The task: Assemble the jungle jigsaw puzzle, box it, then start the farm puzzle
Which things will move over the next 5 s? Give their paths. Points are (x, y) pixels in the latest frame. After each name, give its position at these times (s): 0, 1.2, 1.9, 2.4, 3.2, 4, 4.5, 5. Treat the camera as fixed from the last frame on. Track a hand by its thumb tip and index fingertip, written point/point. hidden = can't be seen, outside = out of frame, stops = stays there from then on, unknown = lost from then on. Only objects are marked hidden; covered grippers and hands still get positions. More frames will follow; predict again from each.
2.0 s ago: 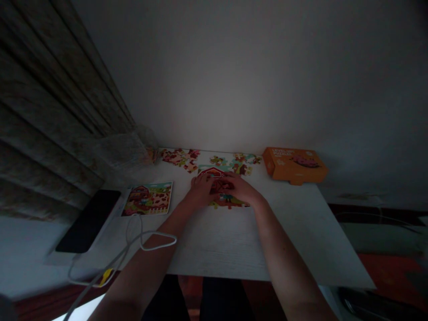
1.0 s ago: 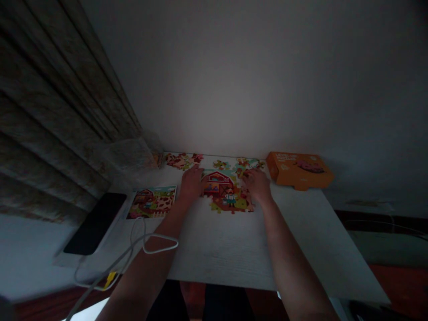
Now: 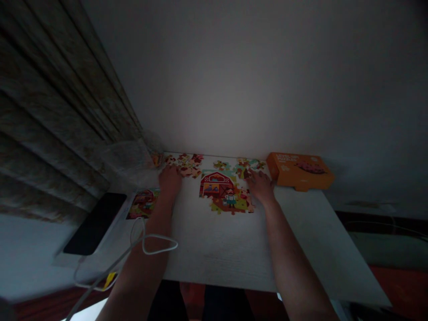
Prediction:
pink pig puzzle edge piece: (172, 163) (221, 185) (218, 219) stops
brown and green path puzzle piece: (245, 173) (245, 173) (245, 173) (245, 173) (245, 173) (249, 171) (251, 186) (237, 215)
left hand: (178, 172)/(178, 170) (218, 178)/(215, 178) (217, 206)/(224, 190) (217, 211)/(221, 189) (219, 212)/(223, 189) (219, 211)/(222, 189) (223, 203)/(230, 187) (225, 209)/(230, 191)
right hand: (248, 178)/(250, 170) (223, 183)/(224, 184) (218, 216)/(220, 214) (217, 218)/(224, 210) unknown

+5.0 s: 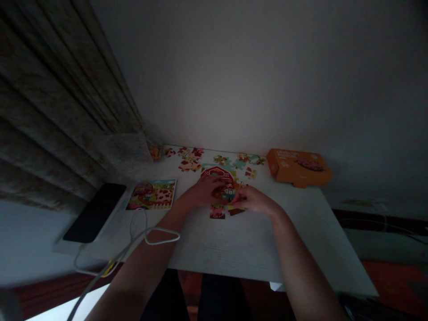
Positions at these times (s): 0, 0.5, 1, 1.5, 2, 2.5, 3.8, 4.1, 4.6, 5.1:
pig and mud puzzle corner piece: (198, 152) (198, 152) (198, 152) (198, 152) (198, 152) (199, 150) (204, 155) (208, 187) (206, 206) (204, 212)
left hand: (224, 203)/(230, 185) (222, 206)/(229, 186) (227, 208)/(230, 186) (229, 208)/(229, 186) (227, 208)/(230, 186) (207, 162)/(205, 154) (205, 154)/(203, 152) (206, 184)/(205, 177) (209, 206)/(205, 205) (207, 208)/(202, 207)
right hand: (229, 207)/(233, 206) (230, 210)/(235, 209) (228, 211)/(237, 206) (236, 208)/(241, 205) (242, 180)/(248, 184) (231, 193)/(230, 181) (231, 193)/(230, 182) (223, 200)/(221, 184) stops

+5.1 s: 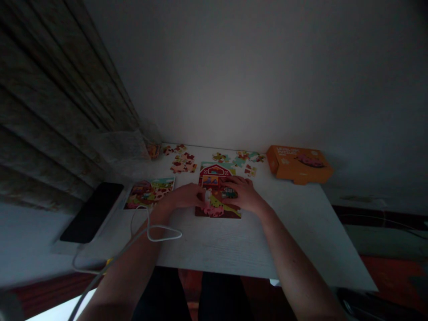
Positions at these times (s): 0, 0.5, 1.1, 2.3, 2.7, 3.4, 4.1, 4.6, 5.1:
pale blue and green puzzle piece: (257, 157) (257, 157) (257, 157) (257, 157) (257, 157) (256, 162) (257, 166) stops
left hand: (206, 207)/(201, 205) (215, 207)/(204, 203) (211, 207)/(204, 206) (218, 191)/(218, 178) (216, 192)/(218, 179) (225, 178)/(229, 173) (242, 162)/(241, 159) (243, 162)/(241, 158) (225, 160)/(227, 159)
right hand: (222, 199)/(219, 185) (223, 199)/(220, 185) (221, 199)/(219, 184) (248, 168)/(250, 160) (250, 162)/(252, 160) (247, 165)/(247, 166) (252, 164)/(250, 165) stops

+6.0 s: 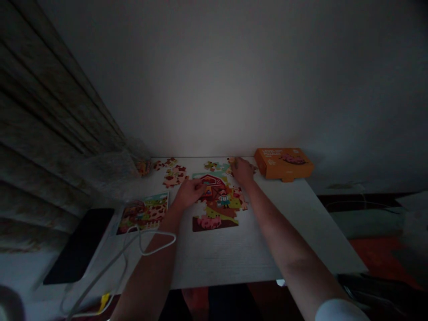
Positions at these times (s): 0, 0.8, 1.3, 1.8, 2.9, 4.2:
yellow and cream puzzle piece: (233, 162) (233, 168) (217, 185) (200, 196) (198, 210) (195, 211)
left hand: (205, 185)/(197, 193) (205, 184)/(198, 192) (214, 183)/(215, 177) (200, 192)/(203, 189) (201, 207)/(199, 204) (203, 198)/(199, 191)
right hand: (233, 164)/(234, 161) (232, 166)/(234, 165) (218, 182)/(221, 181) (221, 177)/(227, 183) (218, 184)/(222, 187) (239, 173)/(249, 181)

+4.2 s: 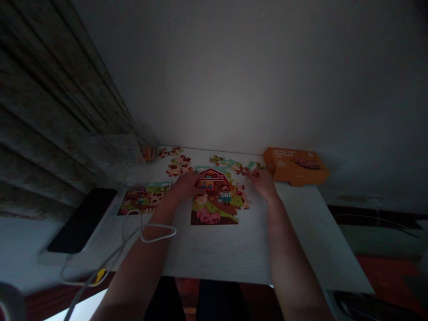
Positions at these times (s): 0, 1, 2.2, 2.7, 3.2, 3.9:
left hand: (204, 191)/(201, 184) (219, 184)/(218, 178) (218, 189)/(214, 175) (196, 174)/(190, 166) (174, 170)/(172, 162) (169, 166)/(167, 159)
right hand: (244, 171)/(254, 180) (244, 177)/(245, 167) (236, 173)/(239, 164) (244, 169)/(243, 165) (246, 167)/(249, 160) (242, 172)/(241, 169)

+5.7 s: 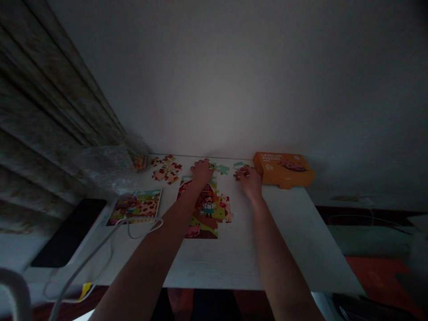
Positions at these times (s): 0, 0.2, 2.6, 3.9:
green foliage puzzle piece: (209, 168) (207, 166) hidden (242, 169)
left hand: (211, 169)/(208, 162) (209, 170)/(206, 160) (179, 171)/(172, 165) (220, 197)/(216, 196)

